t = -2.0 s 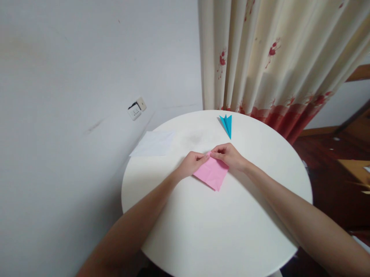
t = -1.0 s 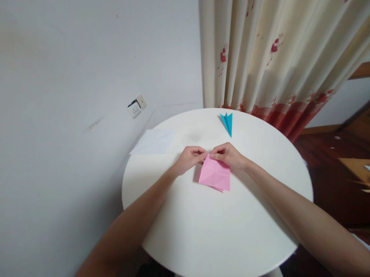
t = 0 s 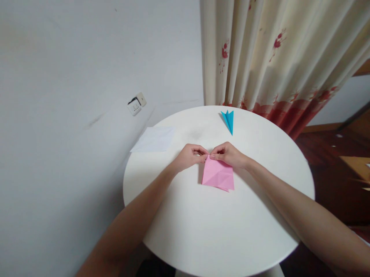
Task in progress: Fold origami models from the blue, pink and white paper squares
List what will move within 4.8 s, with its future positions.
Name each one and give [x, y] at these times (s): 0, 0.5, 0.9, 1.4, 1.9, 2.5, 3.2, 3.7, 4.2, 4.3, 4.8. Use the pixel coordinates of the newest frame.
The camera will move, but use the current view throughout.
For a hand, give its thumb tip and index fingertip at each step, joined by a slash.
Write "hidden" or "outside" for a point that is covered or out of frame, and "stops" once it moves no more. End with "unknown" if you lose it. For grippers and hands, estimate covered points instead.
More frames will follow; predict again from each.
pink origami paper: [217, 174] [217, 174] [217, 174] [215, 171] [213, 170] [214, 159] [212, 144] [211, 142] stops
left hand: [209, 158]/[209, 156] [209, 158]/[209, 156] [208, 158]/[209, 157] [209, 153]/[209, 155] [209, 152]/[208, 154] [210, 154]/[209, 159] [203, 145]/[206, 142] [206, 149]/[205, 139] [201, 141]/[205, 143] [201, 141]/[204, 143] [200, 141]/[198, 136]
right hand: [210, 157]/[211, 161] [209, 157]/[210, 160] [209, 158]/[210, 161] [210, 155]/[211, 158] [209, 154]/[211, 158] [214, 143]/[216, 147] [218, 140]/[220, 138] [220, 138]/[218, 135] [222, 134]/[217, 141] [222, 134]/[219, 143] [221, 137]/[220, 134]

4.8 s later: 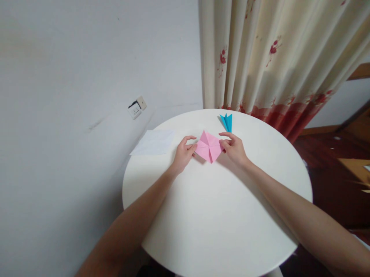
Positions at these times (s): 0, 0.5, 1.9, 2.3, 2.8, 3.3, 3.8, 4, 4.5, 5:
pink origami paper: [208, 146] [208, 145] [210, 147] [211, 150] [210, 158] [209, 160] [202, 149] [205, 149] [208, 146] [211, 142]
left hand: [199, 145]/[197, 139] [202, 148]/[200, 140] [200, 146]/[201, 146] [201, 146]/[202, 149] [207, 156]/[209, 158] [210, 160]/[209, 163] [204, 149]/[205, 151] [205, 150]/[206, 151] [208, 154]/[208, 158] [206, 149]/[207, 156]
right hand: [220, 140]/[218, 137] [218, 143]/[215, 139] [216, 144]/[217, 136] [217, 142]/[220, 141] [211, 148]/[218, 148] [213, 143]/[213, 152] [208, 147]/[210, 158] [208, 148]/[212, 158] [213, 145]/[215, 154] [216, 142]/[218, 152]

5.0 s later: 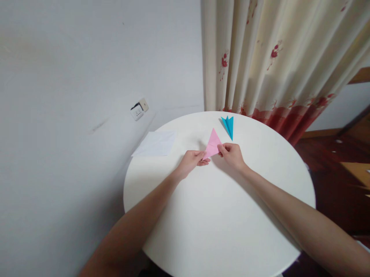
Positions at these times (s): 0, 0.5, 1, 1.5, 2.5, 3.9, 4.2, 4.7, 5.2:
pink origami paper: [213, 145] [212, 145] [208, 153] [205, 161] stops
left hand: [208, 152]/[209, 158] [208, 153]/[209, 160] [208, 151]/[208, 158] [202, 145]/[208, 146] [203, 148]/[208, 147] [203, 147]/[207, 147] [205, 149]/[206, 147] [201, 146]/[204, 148] [192, 140]/[198, 144]
right hand: [218, 144]/[220, 155] [218, 144]/[219, 154] [212, 149]/[215, 157] [209, 154]/[213, 162] stops

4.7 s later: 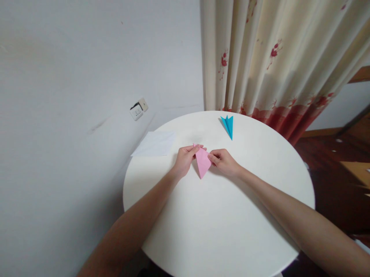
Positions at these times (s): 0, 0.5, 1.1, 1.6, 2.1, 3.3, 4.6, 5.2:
pink origami paper: [202, 162] [203, 160] [205, 157] [206, 157] [205, 160] [207, 153] stops
left hand: [200, 146]/[203, 148] [191, 140]/[198, 144] [206, 152]/[207, 159] [206, 151]/[207, 155] [192, 141]/[193, 143] [206, 152]/[208, 157] stops
right hand: [207, 156]/[213, 164] [209, 154]/[215, 163] [211, 153]/[215, 161] [211, 153]/[215, 160] [211, 155]/[216, 162] [213, 149]/[217, 158] stops

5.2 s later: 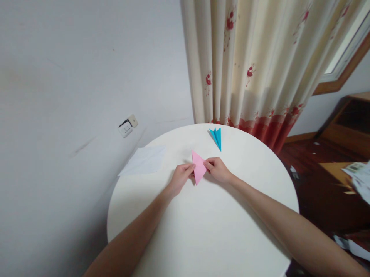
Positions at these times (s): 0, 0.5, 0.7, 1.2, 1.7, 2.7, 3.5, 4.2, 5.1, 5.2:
left hand: [196, 164]/[201, 170] [196, 164]/[201, 169] [196, 163]/[201, 169] [196, 164]/[200, 169] [196, 164]/[200, 168] [197, 164]/[201, 169] [198, 165]/[200, 165] [195, 169]/[196, 159] stops
right hand: [203, 163]/[208, 171] [204, 162]/[208, 170] [203, 162]/[208, 170] [203, 161]/[207, 170] [203, 161]/[207, 170] [203, 161]/[206, 169] [206, 159]/[206, 154] [195, 168]/[197, 164] [204, 164]/[197, 160] [204, 163]/[197, 158]

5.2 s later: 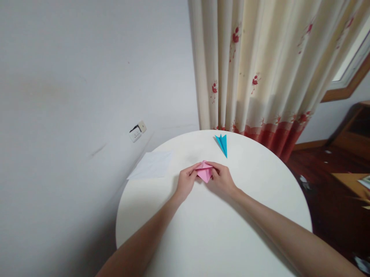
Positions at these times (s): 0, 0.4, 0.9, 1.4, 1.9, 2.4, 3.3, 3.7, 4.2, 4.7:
pink origami paper: [204, 171] [203, 168] [204, 169] [203, 174] [204, 181] [202, 176] [204, 177] [207, 170] stops
left hand: [199, 170]/[202, 163] [202, 170]/[201, 164] [207, 174]/[202, 164] [207, 176]/[197, 159] [205, 174]/[205, 173] [200, 168]/[201, 170] [203, 171]/[205, 172] [203, 170]/[201, 165] [206, 176]/[204, 165] [202, 170]/[202, 167]
right hand: [212, 170]/[204, 164] [211, 169]/[204, 165] [208, 170]/[207, 162] [208, 169]/[209, 173] [205, 173]/[209, 178] [201, 182]/[203, 186] [206, 170]/[210, 177] [211, 165]/[212, 172] [213, 165]/[212, 160] [213, 165]/[209, 165]

